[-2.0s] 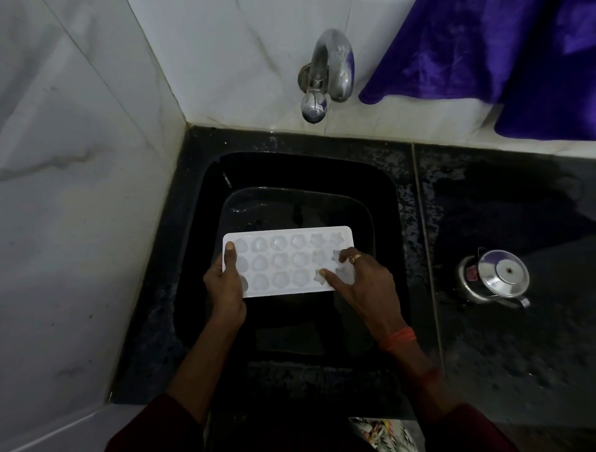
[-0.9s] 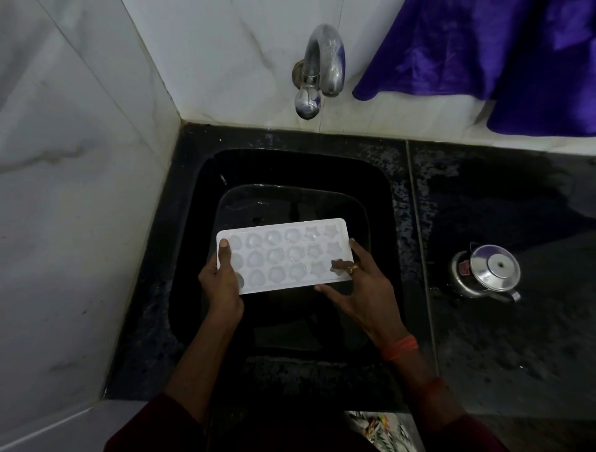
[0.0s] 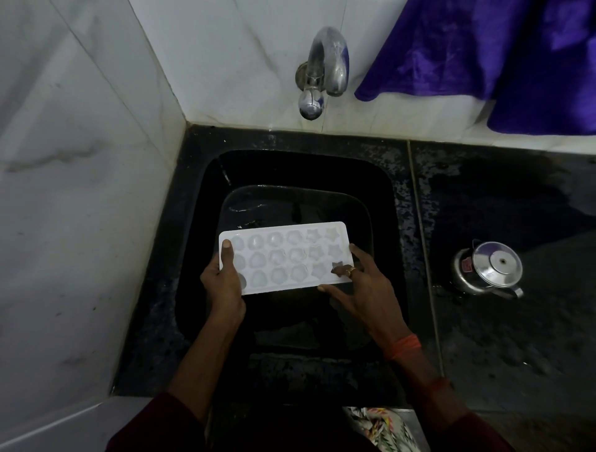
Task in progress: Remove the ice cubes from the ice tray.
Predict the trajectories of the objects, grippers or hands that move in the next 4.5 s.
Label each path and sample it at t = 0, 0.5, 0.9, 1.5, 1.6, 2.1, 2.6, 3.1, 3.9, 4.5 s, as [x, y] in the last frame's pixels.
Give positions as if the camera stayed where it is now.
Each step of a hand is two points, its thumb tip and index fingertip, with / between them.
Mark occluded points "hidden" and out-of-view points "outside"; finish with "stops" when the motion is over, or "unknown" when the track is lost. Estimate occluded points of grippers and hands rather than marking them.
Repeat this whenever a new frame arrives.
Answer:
left hand: [227, 242]/[237, 244] [229, 243]/[238, 247] [230, 242]/[239, 246] [230, 241]/[240, 246] [231, 241]/[242, 246] [235, 240]/[245, 246] stops
right hand: [322, 290]/[335, 271] [324, 291]/[341, 276] [324, 289]/[336, 270] [324, 283]/[333, 260] [324, 282]/[328, 260] [321, 289]/[322, 266] [323, 288]/[325, 270] [323, 289]/[326, 273] [325, 290]/[325, 269] [327, 287]/[322, 264]

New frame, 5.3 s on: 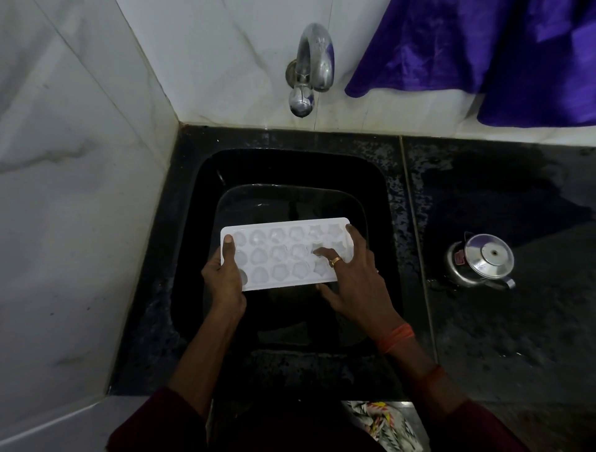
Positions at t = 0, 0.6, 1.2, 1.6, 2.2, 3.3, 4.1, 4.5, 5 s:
right hand: [317, 288]/[318, 250] [319, 287]/[320, 250] [321, 288]/[322, 252] [317, 291]/[320, 256] [322, 281]/[321, 252] [323, 298]/[323, 232] [321, 297]/[322, 231] stops

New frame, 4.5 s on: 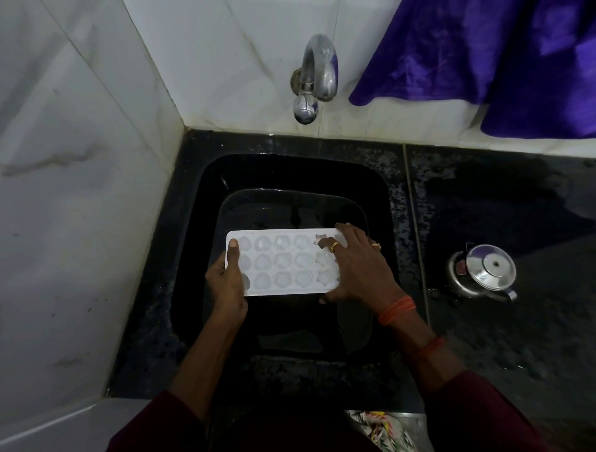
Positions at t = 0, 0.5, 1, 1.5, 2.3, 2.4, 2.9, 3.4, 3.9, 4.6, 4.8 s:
white plastic ice tray: [293, 261] [294, 262] [292, 258] [302, 266] [305, 265] [305, 265] [304, 262] [301, 262] [296, 260] stops
left hand: [236, 241]/[246, 246] [236, 241]/[246, 247] [234, 240]/[243, 245] [246, 242]/[256, 249] [249, 244]/[259, 249] [249, 244]/[259, 249] [247, 240]/[256, 247] [243, 241]/[254, 247] [239, 240]/[249, 246] stops
right hand: [319, 302]/[320, 236] [318, 300]/[320, 237] [305, 297]/[313, 232] [312, 307]/[313, 243] [313, 310]/[316, 243] [312, 313]/[321, 243] [313, 307]/[323, 238] [312, 307]/[314, 242] [303, 301]/[307, 256] [305, 293]/[306, 257] [307, 299]/[310, 261]

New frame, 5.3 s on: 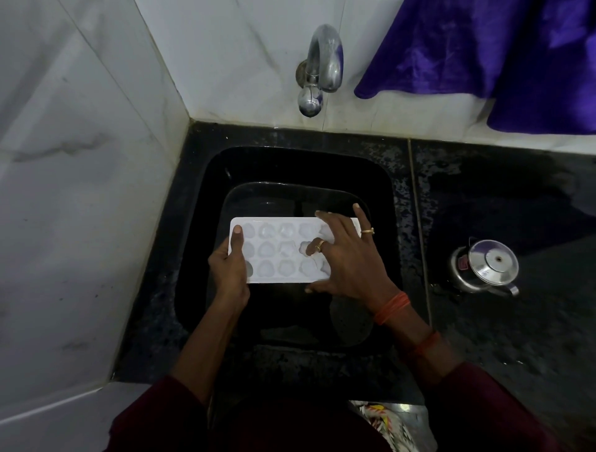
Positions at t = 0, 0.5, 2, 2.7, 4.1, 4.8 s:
right hand: [299, 286]/[315, 253] [303, 287]/[313, 249] [317, 279]/[315, 269] [312, 272]/[315, 270] [300, 272]/[309, 256] [316, 271]/[307, 267]

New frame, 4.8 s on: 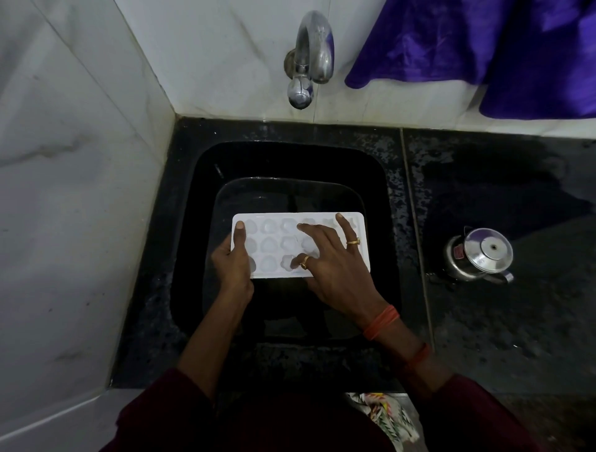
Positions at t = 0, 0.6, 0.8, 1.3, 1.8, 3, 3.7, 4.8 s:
white plastic ice tray: [300, 245] [300, 247] [301, 247] [302, 247] [298, 247] [303, 252] stops
left hand: [242, 224]/[250, 229] [242, 224]/[251, 231] [244, 225]/[253, 232] [244, 226]/[253, 233] [242, 226]/[251, 234] [247, 230]/[256, 236] [249, 230]/[257, 236] [250, 233]/[259, 241]
right hand: [313, 267]/[303, 263] [306, 277]/[292, 266] [309, 276]/[293, 265] [307, 276]/[297, 267] [303, 276]/[301, 262] [295, 287]/[295, 252] [297, 288]/[303, 252] [291, 293]/[301, 250]

